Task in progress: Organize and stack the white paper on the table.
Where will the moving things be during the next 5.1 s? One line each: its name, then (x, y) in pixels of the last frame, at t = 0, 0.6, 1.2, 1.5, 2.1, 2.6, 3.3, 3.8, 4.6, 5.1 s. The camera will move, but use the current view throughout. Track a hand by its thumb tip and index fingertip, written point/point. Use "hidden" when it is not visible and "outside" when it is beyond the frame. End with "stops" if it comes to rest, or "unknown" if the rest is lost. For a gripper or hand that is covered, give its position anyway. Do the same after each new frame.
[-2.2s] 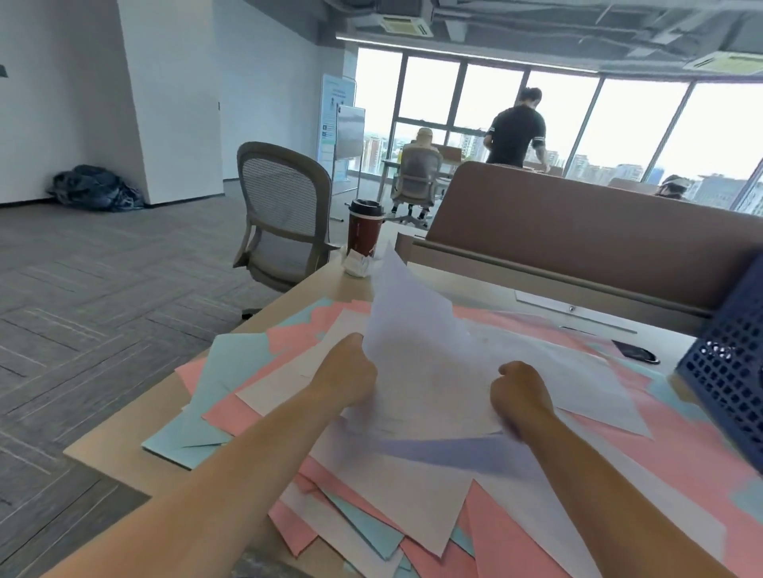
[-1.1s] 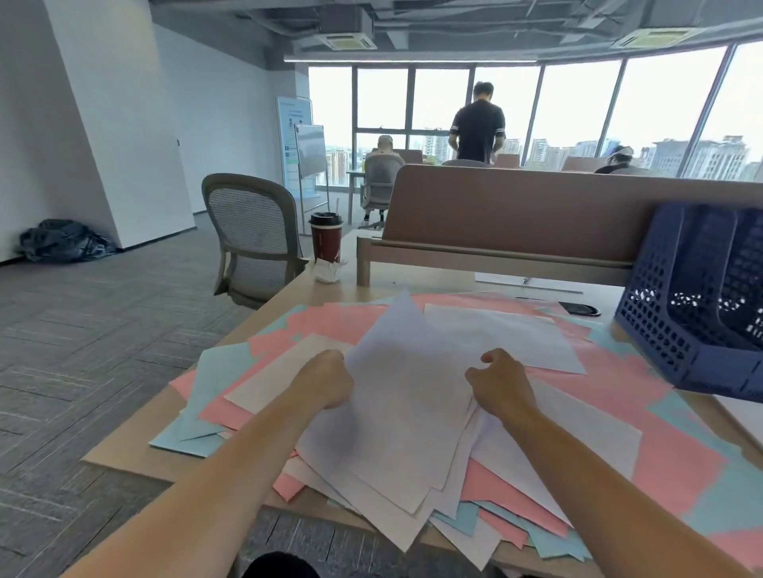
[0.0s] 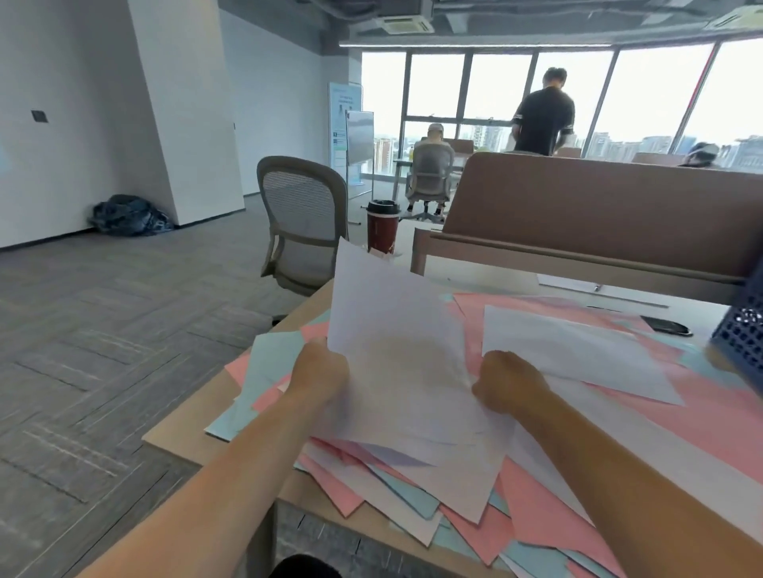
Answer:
stack of white paper: (397, 364) (442, 355) (562, 414) (606, 398) (595, 429) (592, 420) (617, 511) (586, 488) (574, 503) (641, 328)
left hand: (329, 354)/(336, 351) (368, 367)/(376, 352) (483, 417)/(488, 405) (554, 400)/(534, 412) (544, 411)/(550, 405) (557, 421)/(555, 406) (539, 487)/(533, 479) (495, 474)/(488, 461) (470, 407)/(471, 417) (568, 332)/(578, 308)
right hand: (484, 384)/(488, 383) (544, 381)/(534, 382) (644, 440)/(629, 436) (701, 448)/(682, 437) (688, 455)/(700, 436) (713, 444)/(697, 440) (702, 545)/(702, 546) (698, 547)/(671, 530) (665, 495)/(651, 480) (735, 365)/(735, 338)

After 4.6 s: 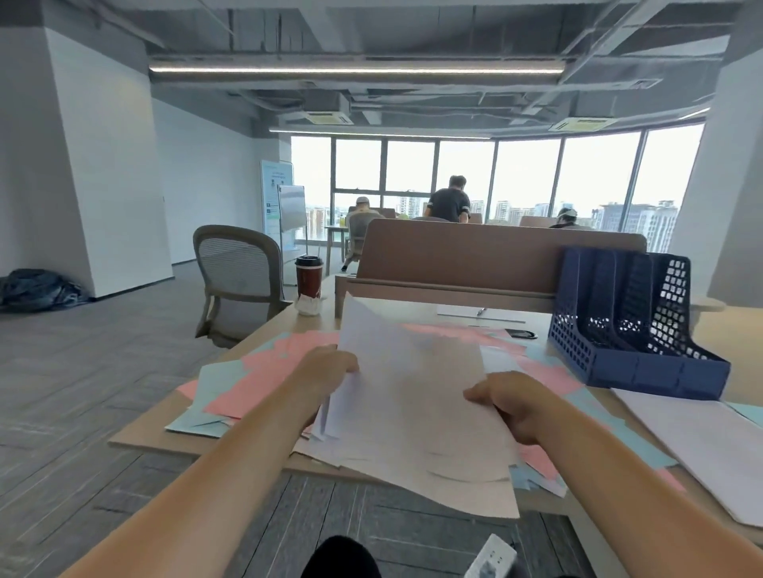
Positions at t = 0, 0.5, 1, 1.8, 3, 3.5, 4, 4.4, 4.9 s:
stack of white paper: (417, 411) (442, 307) (454, 326) (451, 363) (458, 374) (454, 372) (458, 372) (465, 388) (471, 342)
left hand: (354, 362)/(352, 364) (404, 312)/(406, 298) (425, 333)/(425, 331) (422, 366)/(433, 360) (426, 373)/(421, 368) (425, 364)/(426, 356) (424, 364)/(425, 357) (436, 377)/(430, 376) (430, 334)/(434, 326)
right hand: (467, 400)/(465, 397) (490, 322)/(489, 309) (482, 342)/(483, 340) (514, 375)/(514, 377) (527, 386)/(525, 394) (496, 360)/(498, 362) (504, 360)/(501, 364) (506, 390)/(507, 390) (520, 371)/(511, 359)

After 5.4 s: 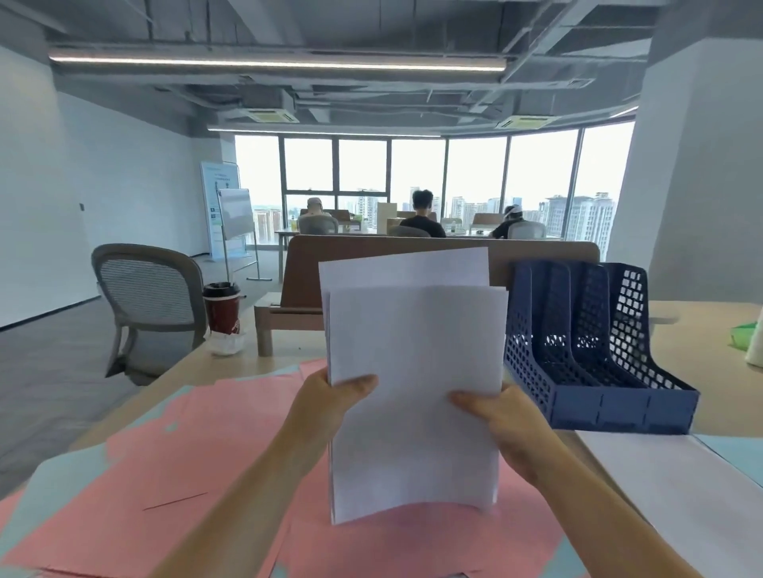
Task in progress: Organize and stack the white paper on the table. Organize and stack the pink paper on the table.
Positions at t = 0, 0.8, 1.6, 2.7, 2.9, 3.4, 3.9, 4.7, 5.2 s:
stack of white paper: (414, 387) (419, 377) (549, 400) (682, 518) (679, 522) (677, 528) (677, 526) (626, 462) (626, 462)
stack of pink paper: (411, 539) (411, 539) (411, 539) (411, 539) (411, 539) (411, 539) (411, 539) (411, 539) (389, 519)
left hand: (383, 382)/(378, 369) (388, 391)/(389, 379) (532, 444)/(541, 448) (659, 484)/(636, 477) (664, 484)/(639, 474) (676, 494)/(637, 468) (682, 488)/(637, 453) (404, 465)/(410, 459) (329, 447)/(336, 447)
right hand: (447, 397)/(451, 387) (451, 401)/(453, 394) (645, 444)/(636, 427) outside outside outside outside (447, 484)/(448, 460) (381, 464)/(391, 434)

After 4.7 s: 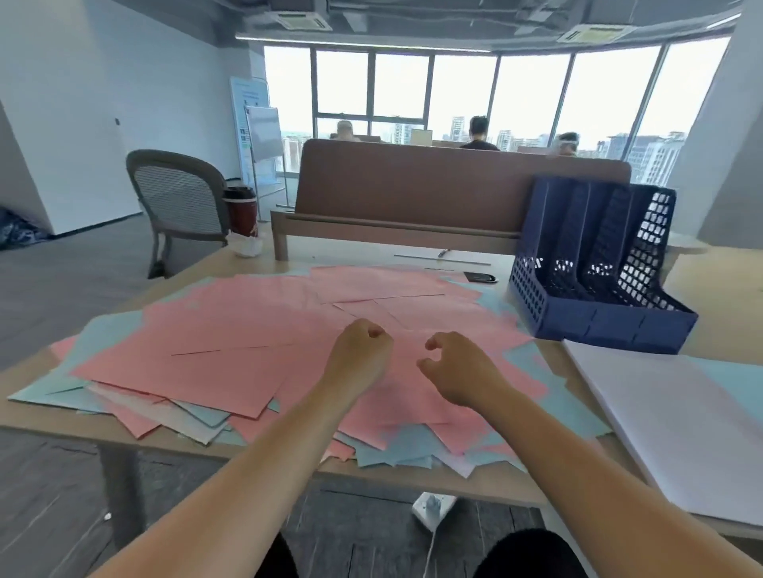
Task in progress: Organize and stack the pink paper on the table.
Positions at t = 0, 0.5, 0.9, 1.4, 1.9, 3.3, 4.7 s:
stack of pink paper: (399, 381) (377, 394) (393, 385) (409, 361) (389, 340) (246, 309) (175, 341)
left hand: (383, 335)/(390, 333) (325, 325)/(331, 327) (328, 314)/(335, 317) (325, 321)/(328, 324) (316, 321)/(311, 321) (186, 305)/(188, 308) (86, 354)/(97, 341)
right hand: (422, 358)/(428, 344) (371, 347)/(385, 326) (409, 324)/(407, 324) (441, 305)/(436, 304) (437, 303)/(430, 298) (283, 307)/(292, 302) (244, 331)/(256, 324)

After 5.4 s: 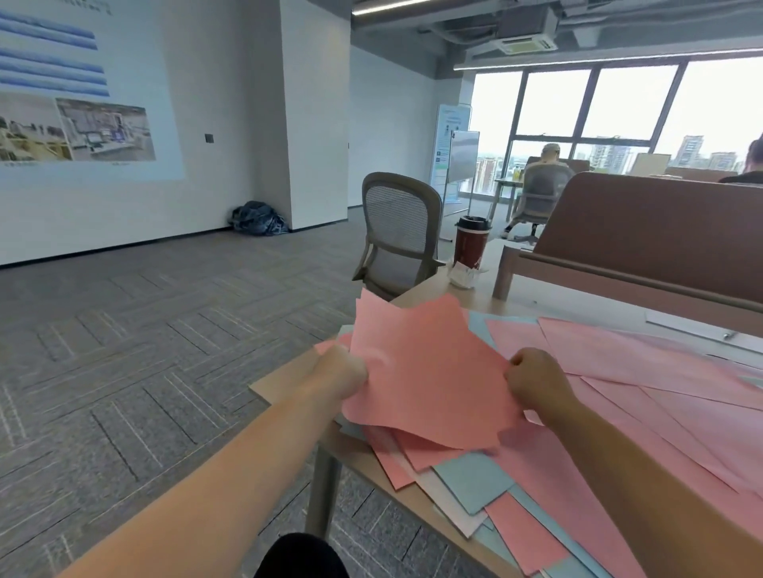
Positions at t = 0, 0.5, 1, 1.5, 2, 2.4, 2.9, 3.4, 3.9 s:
stack of pink paper: (429, 372) (524, 378) (631, 375) (614, 370) (632, 389) (622, 407) (611, 404) (619, 411) (680, 418)
left hand: (367, 372)/(365, 364) (470, 385)/(461, 385) (577, 385)/(576, 377) (570, 365)/(574, 357) (566, 375)/(571, 370) (564, 382)/(554, 369) (546, 374)/(540, 357) (547, 379)/(545, 369) (598, 405)/(603, 390)
right hand: (519, 374)/(512, 378) (596, 408)/(583, 408) (727, 420)/(711, 425) (650, 388)/(672, 385) (718, 417)/(728, 449) (677, 413)/(694, 440) (680, 411)/(700, 439) (711, 424)/(742, 447) outside

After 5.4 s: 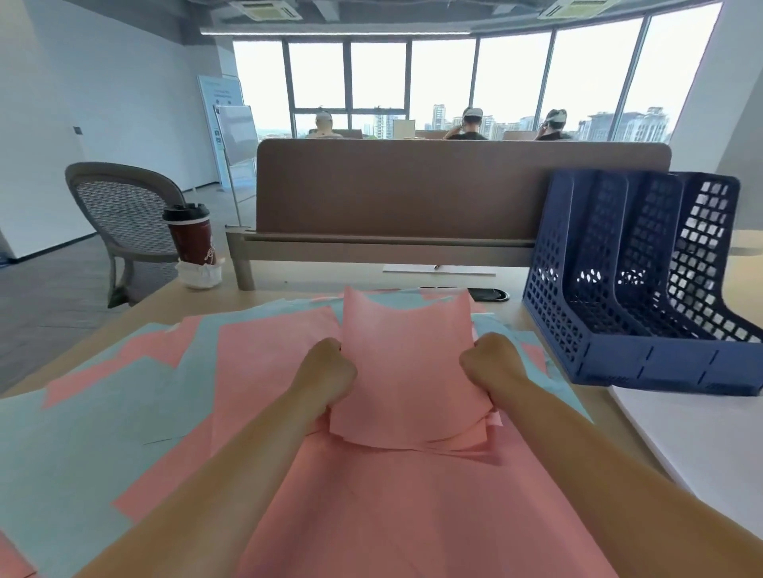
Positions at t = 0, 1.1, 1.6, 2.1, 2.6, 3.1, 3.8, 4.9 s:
stack of pink paper: (408, 372) (471, 503) (468, 503) (463, 509) (525, 559) (542, 539) (366, 410) (287, 373)
left hand: (340, 373)/(347, 368) (379, 469)/(379, 476) (369, 464)/(376, 462) (356, 467)/(368, 472) (409, 509)/(428, 492) (435, 536)/(441, 518) (293, 426)/(285, 415) (213, 377)/(222, 371)
right hand: (476, 362)/(471, 363) (529, 452)/(527, 442) (510, 462)/(527, 451) (512, 469)/(520, 453) (609, 513)/(613, 509) (664, 536)/(627, 488) (436, 415)/(433, 413) (350, 352)/(343, 329)

